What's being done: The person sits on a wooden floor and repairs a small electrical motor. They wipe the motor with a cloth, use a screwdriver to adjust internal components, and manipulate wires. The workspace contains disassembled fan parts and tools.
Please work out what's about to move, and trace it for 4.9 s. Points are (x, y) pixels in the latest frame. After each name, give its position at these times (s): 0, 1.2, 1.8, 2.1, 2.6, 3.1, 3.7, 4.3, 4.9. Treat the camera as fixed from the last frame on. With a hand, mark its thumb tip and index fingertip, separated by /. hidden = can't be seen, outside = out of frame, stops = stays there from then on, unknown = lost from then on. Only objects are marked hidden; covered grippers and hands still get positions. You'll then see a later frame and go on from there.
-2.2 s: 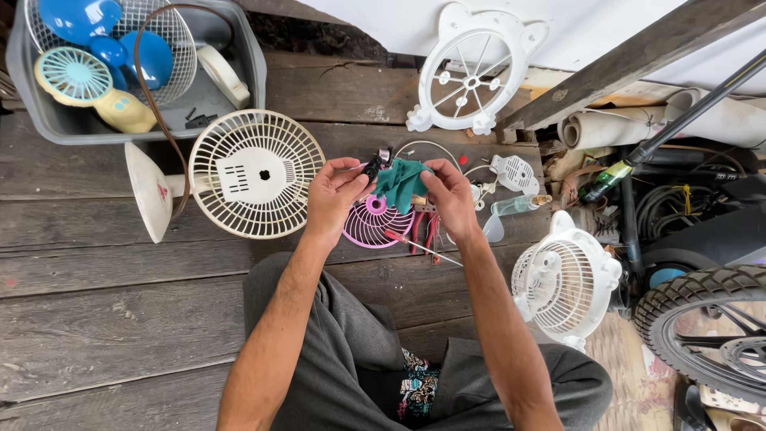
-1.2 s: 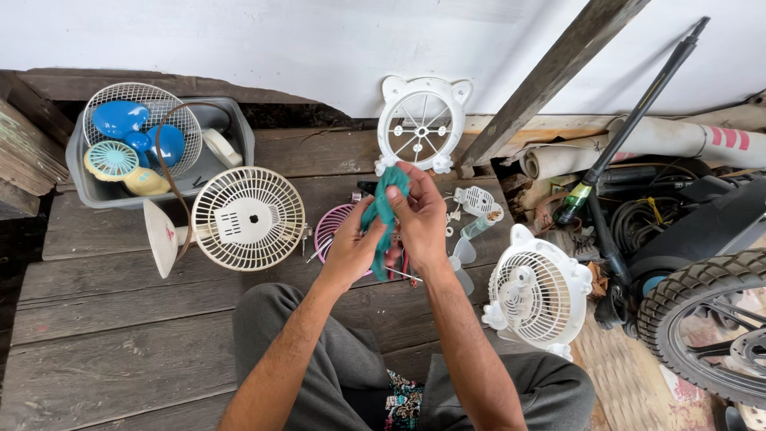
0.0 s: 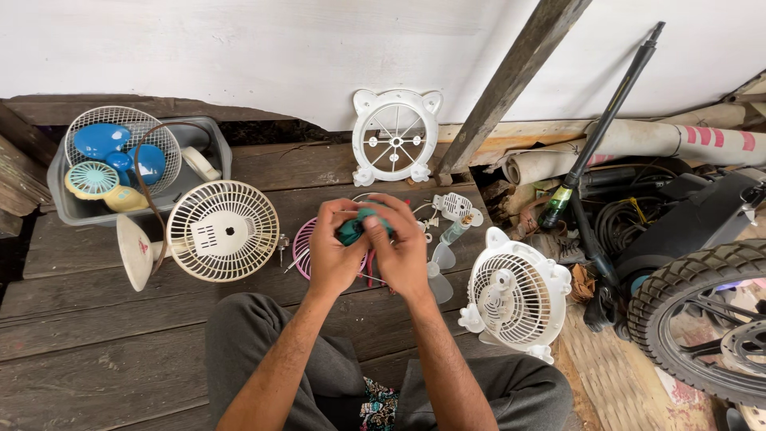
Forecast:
teal cloth: (357, 226) (362, 226) (382, 227) (389, 234) (378, 229) (379, 230) (376, 231) (364, 221) (381, 237)
small black motor bracket: hidden hidden hidden (378, 236) (375, 227) (373, 226) (366, 219) (375, 221) (362, 221)
left hand: (376, 226)/(356, 206) (361, 212)/(364, 208) (370, 215)/(379, 219) (368, 222)/(371, 232) (368, 220)/(366, 225) (356, 222)/(356, 217) (365, 226)/(363, 219) (373, 235)/(375, 227) (356, 224)/(364, 216)
right hand: (371, 224)/(368, 210) (369, 236)/(373, 215) (384, 234)/(377, 226) (403, 226)/(382, 248) (385, 220)/(374, 226) (392, 224)/(380, 225) (382, 240)/(383, 226) (384, 225)/(377, 213) (377, 243)/(381, 220)

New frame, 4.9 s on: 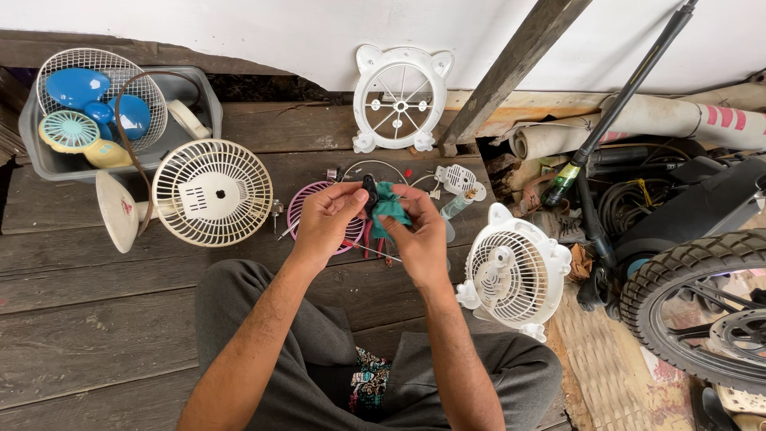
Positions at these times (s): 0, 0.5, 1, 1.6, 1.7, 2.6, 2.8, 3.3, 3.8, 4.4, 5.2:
teal cloth: (388, 210) (370, 202) (367, 198) (343, 199) (356, 208) (353, 224) (356, 223) (373, 206) (370, 212) (361, 241) (352, 233)
small black motor bracket: (369, 192) (376, 213) (362, 217) hidden hidden (346, 202) (347, 202) (336, 203) (356, 228) (349, 219) (340, 209)
left hand: (362, 195)/(370, 187) (370, 207)/(379, 218) (357, 204)/(369, 214) (353, 213)/(362, 206) (352, 217)/(362, 214) (342, 213)/(346, 203) (341, 214)/(346, 201) (326, 210)/(335, 199) (353, 231)/(353, 220) (348, 230)/(348, 224) (337, 216)/(335, 206)
right hand: (383, 215)/(389, 191) (382, 205)/(379, 197) (380, 206)/(377, 187) (367, 208)/(367, 189) (364, 207)/(363, 190) (370, 235)/(353, 207) (369, 229)/(356, 205) (384, 206)/(377, 185) (363, 201)/(363, 200) (358, 211)/(360, 207) (347, 223)/(354, 206)

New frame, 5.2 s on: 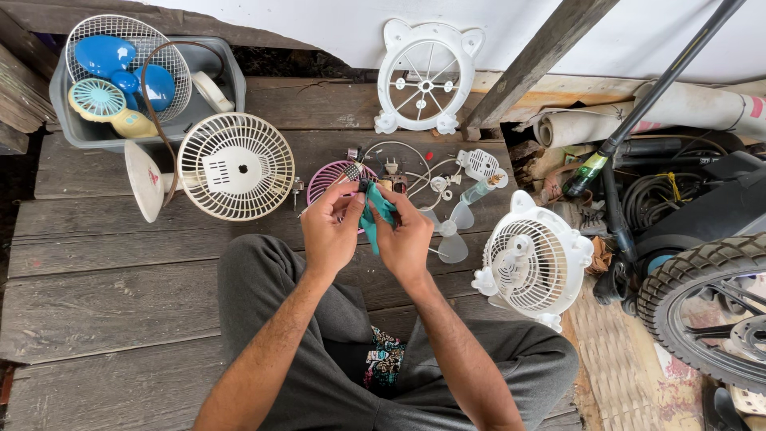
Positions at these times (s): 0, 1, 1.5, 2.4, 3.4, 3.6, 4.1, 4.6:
teal cloth: (376, 213) (401, 202) (382, 209) (383, 211) (376, 197) stops
small black motor bracket: (365, 188) (370, 195) (368, 190) (357, 195) hidden hidden hidden (323, 144)
left hand: (362, 195)/(360, 184) (363, 195)/(369, 191) (360, 192)/(364, 191) (349, 185)/(354, 188) (327, 158)/(329, 148) (324, 159)/(325, 147) (330, 156)/(331, 136) (345, 192)/(335, 173)
right hand: (372, 203)/(379, 186) (410, 191)/(407, 176) (380, 206)/(381, 188) (393, 195)/(391, 188) (385, 187)/(379, 185) (389, 180)/(383, 179) (391, 179)/(386, 179) (397, 183)/(389, 184)

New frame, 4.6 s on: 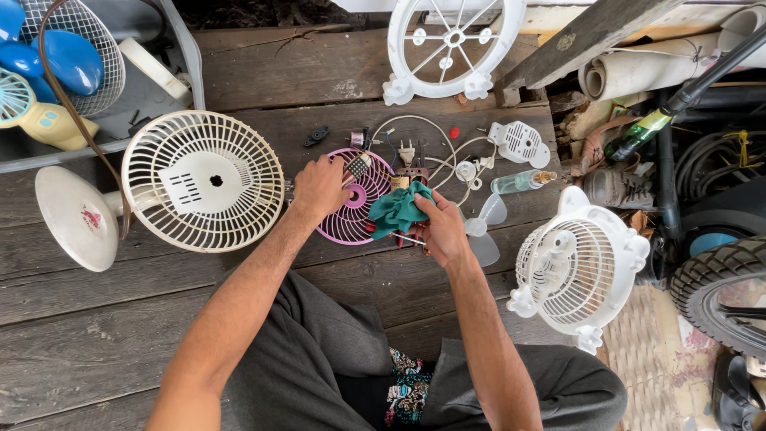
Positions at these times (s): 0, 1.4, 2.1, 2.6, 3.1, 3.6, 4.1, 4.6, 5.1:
teal cloth: (399, 210) (406, 213) (432, 200) (433, 182) (435, 193) (414, 213) (406, 226) (400, 224) (416, 214)
metal rotor with black bracket: (359, 140) (398, 116) (428, 212) (425, 241) (415, 265) (394, 244) (388, 247) (380, 258) (391, 272)
left hand: (351, 196)/(337, 172) (398, 134)/(404, 99) (429, 229)/(429, 203) (422, 260)/(425, 220) (401, 284)/(417, 247) (397, 266)/(387, 233) (386, 276)/(382, 243) (390, 278)/(379, 248) (377, 291)/(390, 254)
right hand: (418, 195)/(407, 193) (431, 196)/(415, 190) (448, 212)/(448, 196) (448, 251)/(449, 213) (437, 245)/(439, 221) (424, 284)/(429, 268) (411, 289)/(408, 272) (400, 294)/(408, 277) (440, 278)/(428, 249)

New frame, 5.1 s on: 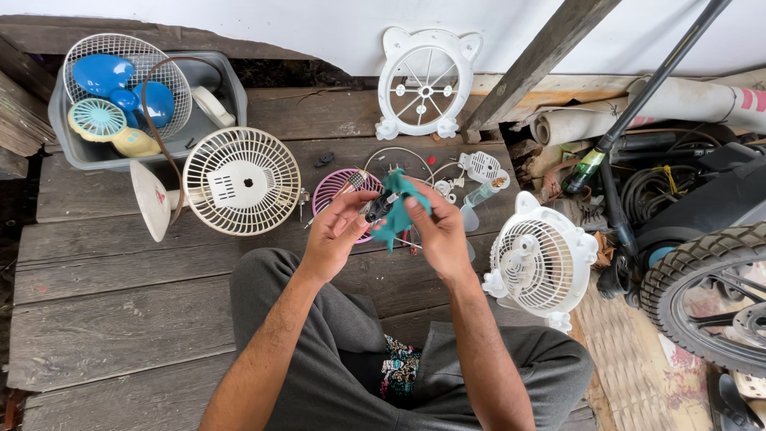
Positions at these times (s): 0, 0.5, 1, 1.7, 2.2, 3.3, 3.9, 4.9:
teal cloth: (399, 207) (389, 226) (372, 229) (350, 245) stops
metal rotor with black bracket: (376, 208) (369, 224) (349, 218) (316, 195) (336, 181) (382, 190) (401, 219) (421, 170)
motor stator with coil: (396, 190) (396, 190) (396, 190) (396, 190) (396, 190) (396, 190) (396, 190) (388, 164)
left hand: (365, 219)/(375, 196) (356, 228)/(373, 214) (358, 232)/(351, 214) (332, 216)/(318, 192) (348, 204)/(340, 178) (373, 215)/(369, 190) (385, 206)/(387, 177) (396, 178)/(386, 145)
right hand: (409, 203)/(401, 186) (387, 207)/(382, 202) (369, 216)/(367, 210) (348, 236)/(351, 224) (361, 196)/(356, 190) (394, 204)/(394, 202) (392, 243)/(398, 232) (419, 187)/(426, 184)

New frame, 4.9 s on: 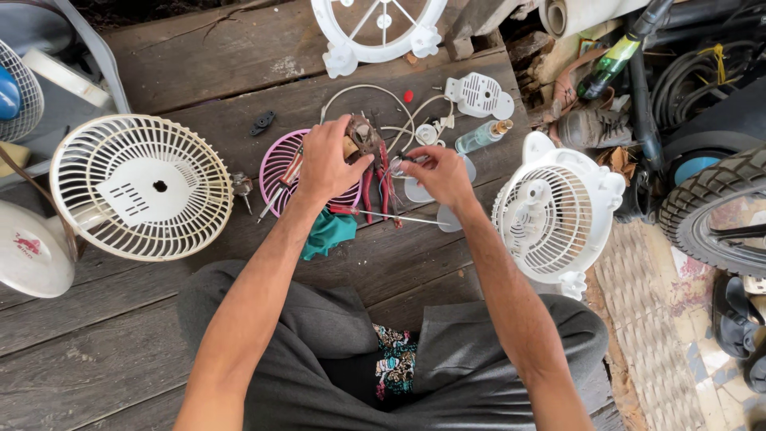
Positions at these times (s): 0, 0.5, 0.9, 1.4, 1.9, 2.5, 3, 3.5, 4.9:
metal rotor with black bracket: (401, 166) (339, 115) (316, 118) (319, 113) (317, 106) stops
motor stator with coil: (358, 138) (258, 117) (261, 133) (276, 125) (301, 121) (312, 120) (312, 124) (311, 136) (297, 115)
small red-handled brush: (394, 204) (394, 204) (394, 204) (394, 204) (394, 204) (396, 181) (393, 151) (403, 146) (348, 202)
left hand: (371, 159)/(351, 116) (253, 129)/(251, 99) (245, 134)/(256, 112) (262, 128)/(267, 104) (292, 122)/(290, 101) (308, 125)/(305, 103) (309, 130)/(308, 109) (296, 136)/(315, 121) (207, 92)/(329, 131)
right hand: (402, 167)/(410, 158) (339, 111)/(347, 106) (315, 116)/(324, 108) (320, 114)/(325, 100) (392, 143)/(392, 133) (394, 142)/(395, 144) (397, 122)/(400, 127) (426, 129)/(430, 131) (401, 180)/(384, 165)

